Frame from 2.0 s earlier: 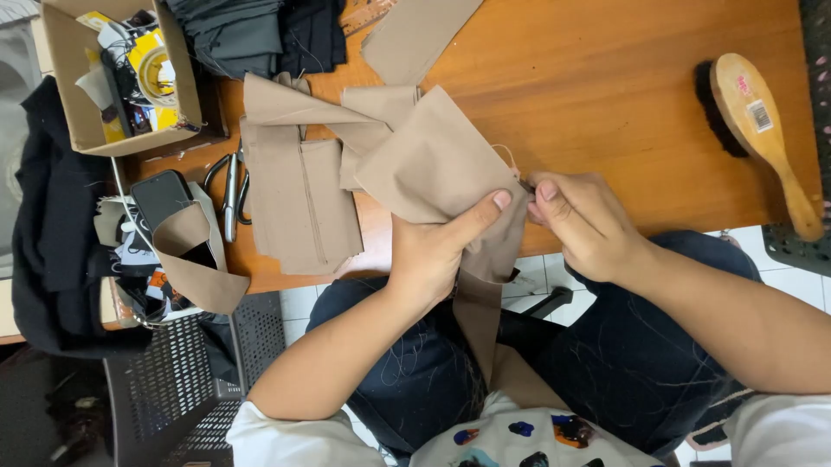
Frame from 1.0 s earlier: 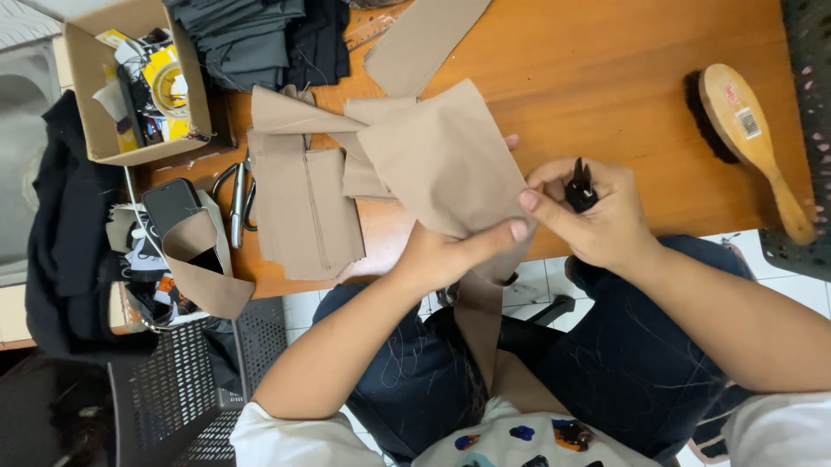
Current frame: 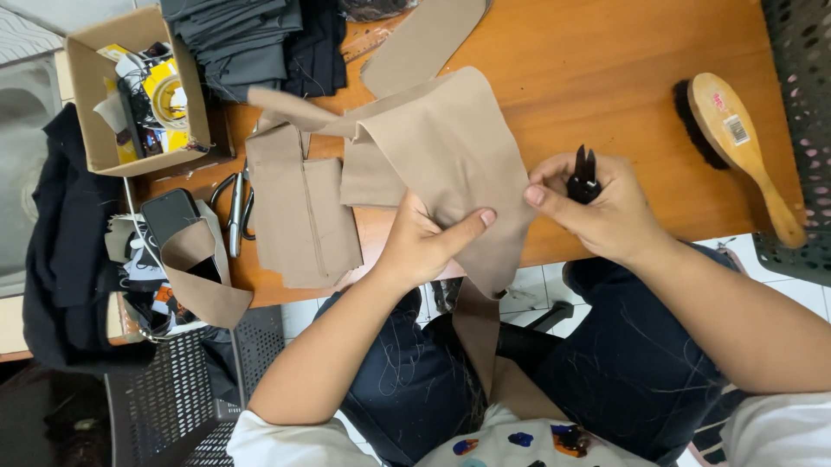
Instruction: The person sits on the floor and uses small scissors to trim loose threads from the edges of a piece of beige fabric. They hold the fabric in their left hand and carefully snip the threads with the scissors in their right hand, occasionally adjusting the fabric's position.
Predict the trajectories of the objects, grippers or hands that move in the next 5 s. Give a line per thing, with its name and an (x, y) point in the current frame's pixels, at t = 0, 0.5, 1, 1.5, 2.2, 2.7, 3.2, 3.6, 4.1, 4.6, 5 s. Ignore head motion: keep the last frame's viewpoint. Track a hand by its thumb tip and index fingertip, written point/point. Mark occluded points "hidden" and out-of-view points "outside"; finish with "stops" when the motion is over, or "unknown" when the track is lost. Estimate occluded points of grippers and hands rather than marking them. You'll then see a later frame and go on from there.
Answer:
long beige fabric strip: (457, 175) (464, 173) (461, 170) (456, 165) (468, 180) (473, 193) (472, 194) (472, 197) (470, 200) (473, 198) (459, 178)
small black thread snips: (583, 179) (604, 152) (610, 145) (586, 165) (594, 157) (585, 170) (538, 195) (529, 191) (526, 190) (529, 185) (561, 187)
left hand: (496, 213)/(480, 173) (496, 212)/(480, 178) (498, 211)/(482, 177) (482, 193)/(455, 150) (486, 195)/(477, 162) (483, 172)/(484, 149) (465, 168)/(469, 161) (480, 170)/(484, 158) (468, 175)/(465, 157) (477, 170)/(480, 157) (487, 194)/(483, 155)
right hand: (528, 192)/(529, 183) (563, 157)/(547, 150) (567, 143)/(554, 149) (531, 179)/(534, 173) (540, 164)/(543, 166) (602, 124)/(547, 155) (537, 166)/(537, 220) (533, 170)/(540, 222) (531, 169)/(540, 223) (539, 165)/(537, 219) (520, 186)/(521, 174)

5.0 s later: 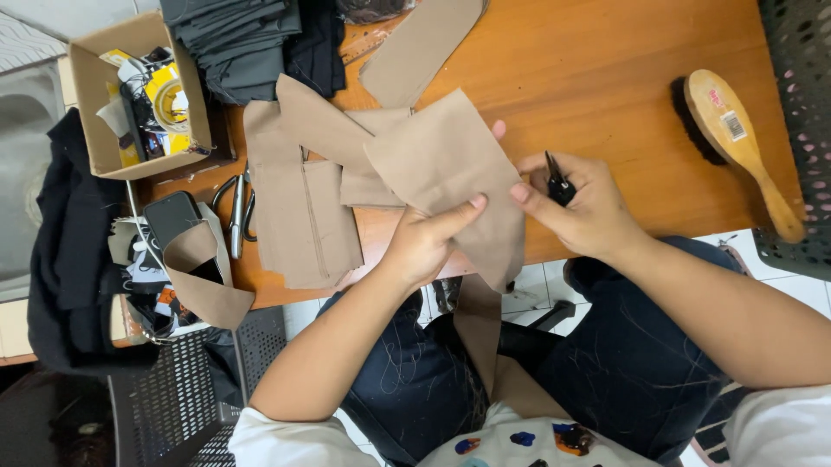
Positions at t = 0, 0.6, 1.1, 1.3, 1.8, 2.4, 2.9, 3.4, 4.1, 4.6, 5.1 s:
long beige fabric strip: (457, 175) (447, 186) (455, 187) (457, 187) (465, 187) (475, 191) (466, 188) (458, 182) (461, 183) (475, 176) (480, 176)
small black thread snips: (558, 183) (560, 199) (563, 177) (573, 158) (571, 157) (564, 167) (560, 173) (560, 172) (575, 175) (583, 163) (588, 154)
left hand: (484, 191)/(480, 153) (420, 163)/(415, 97) (441, 170)/(448, 105) (437, 167)/(448, 108) (449, 172)/(458, 111) (452, 183)/(459, 159) (449, 168)/(461, 112) (426, 160)/(435, 123) (373, 151)/(427, 135) (480, 180)/(481, 157) (488, 188)/(493, 168)
right hand: (517, 182)/(518, 170) (523, 220)/(537, 224) (515, 201)/(514, 197) (528, 171)/(518, 172) (528, 168)/(518, 175) (511, 182)/(516, 166) (511, 194)/(512, 192) (509, 194)/(512, 183) (517, 191)/(524, 178) (527, 173)/(531, 166) (533, 166)/(533, 156)

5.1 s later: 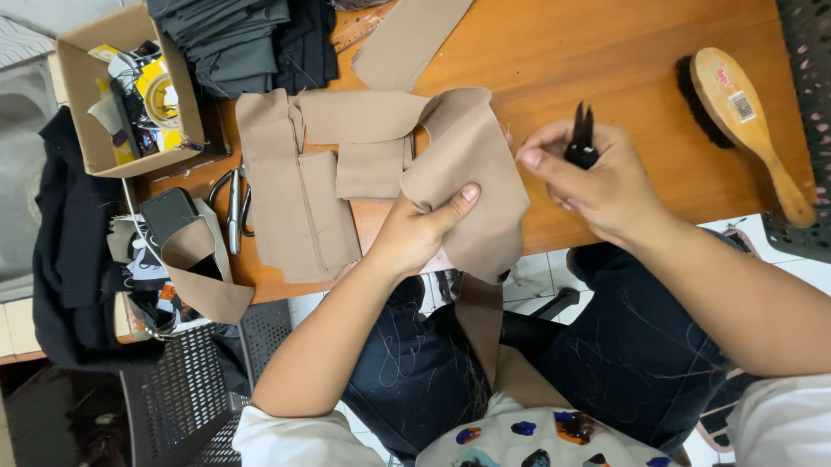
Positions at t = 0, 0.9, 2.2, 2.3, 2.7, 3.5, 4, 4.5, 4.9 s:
small black thread snips: (582, 143) (588, 136) (525, 184) (525, 184) (529, 190) stops
left hand: (479, 180)/(484, 159) (487, 182)/(492, 166) (491, 170)/(488, 155) (491, 173)/(487, 158) (494, 180)/(487, 161) (497, 180)/(490, 157) stops
right hand: (525, 157)/(525, 146) (531, 143)/(531, 137) (530, 151)/(510, 206) (528, 150)/(512, 205) (531, 155)/(519, 215) (532, 155)/(518, 217) (530, 153)/(518, 216) (528, 155)/(514, 208) (528, 157)/(507, 208)

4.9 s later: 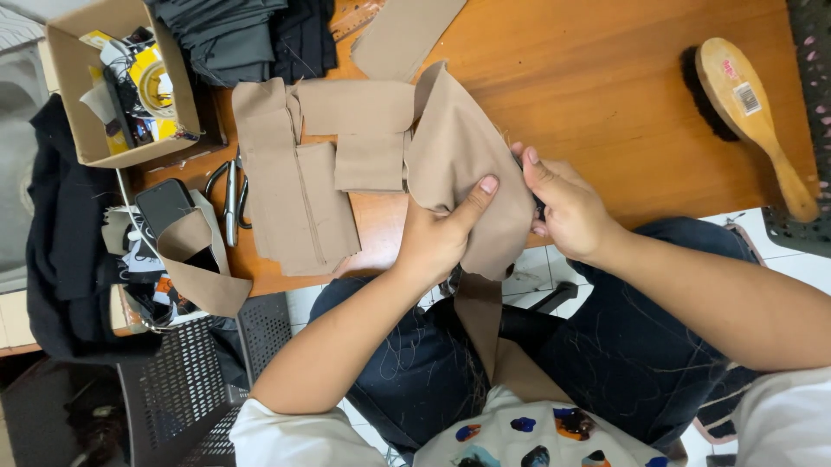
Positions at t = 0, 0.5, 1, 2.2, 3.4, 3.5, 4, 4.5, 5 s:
long beige fabric strip: (473, 162) (474, 164) (477, 162) (479, 166) (456, 176) stops
small black thread snips: (532, 187) (533, 186) (539, 189) (533, 182) (519, 215) (517, 215) (515, 213) (516, 221) (514, 223)
left hand: (505, 170)/(488, 145) (503, 171)/(490, 151) (520, 172)/(510, 148) (517, 182)/(502, 152) (505, 191)/(484, 171) (507, 188)/(482, 169) (496, 185)/(473, 165) stops
right hand: (532, 148)/(510, 199) (533, 147)/(503, 189) (534, 143)/(524, 203) (542, 145)/(521, 200) (522, 184)/(483, 201) (520, 177)/(478, 198) (524, 180)/(488, 208) (524, 183)/(493, 219) (524, 180)/(490, 222)

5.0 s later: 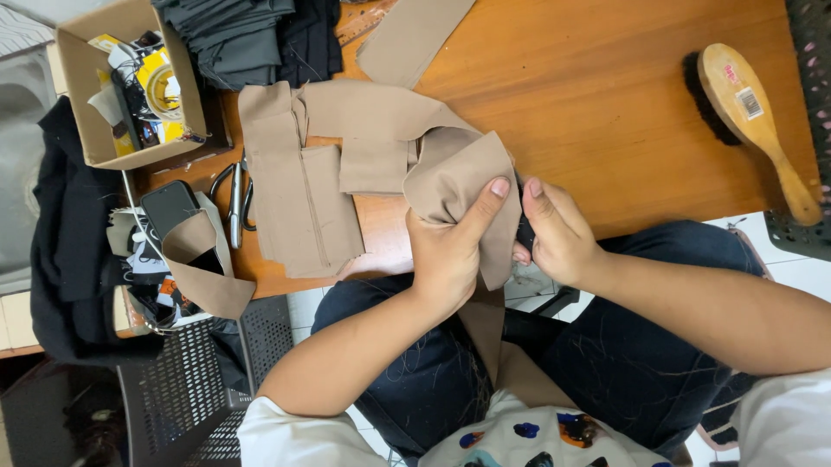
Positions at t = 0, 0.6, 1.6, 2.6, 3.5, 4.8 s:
long beige fabric strip: (467, 175) (468, 174) (461, 192) (453, 297) (448, 212) (423, 249)
small black thread snips: (523, 223) (526, 223) (559, 181) (573, 290) (525, 212) (591, 275)
left hand: (510, 184)/(489, 166) (511, 183)/(492, 164) (510, 223)/(484, 174) (319, 180)/(158, 154) (240, 7)/(223, 10) (325, 308)/(398, 154)
right hand: (533, 180)/(499, 223) (534, 180)/(506, 222) (506, 189)/(509, 174) (561, 308)/(547, 325) (528, 232)/(540, 237) (540, 277)/(544, 286)

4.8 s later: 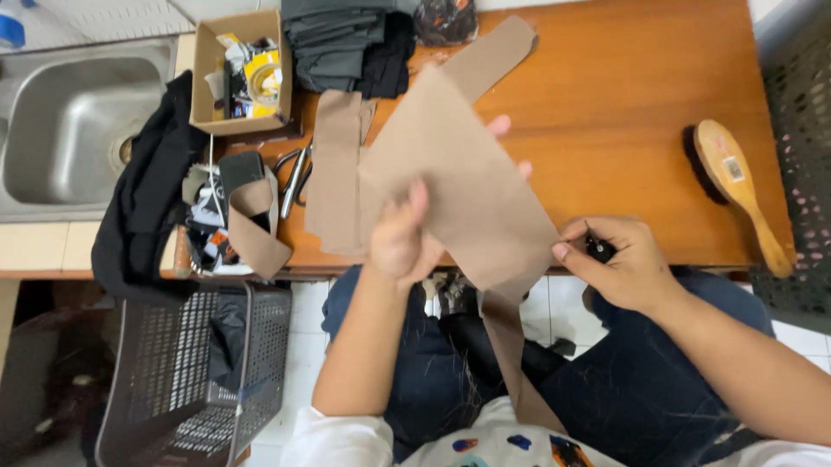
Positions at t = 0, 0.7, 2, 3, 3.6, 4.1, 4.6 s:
long beige fabric strip: (474, 195) (449, 181) (477, 183) (482, 179) (462, 183) (423, 208) (426, 197)
small black thread snips: (599, 248) (561, 202) (583, 181) (577, 189) (563, 199) (538, 247) (556, 225)
left hand: (419, 184)/(474, 117) (497, 219)/(491, 179) (520, 223)/(501, 191) (515, 191)/(510, 173) (443, 169)/(496, 184) (391, 176)/(454, 197) (387, 148)/(415, 137)
right hand: (557, 246)/(559, 256) (518, 214)/(526, 215) (543, 184)/(547, 182) (534, 191)/(539, 192) (547, 199)/(519, 201) (509, 269)/(504, 267) (544, 204)/(523, 221)

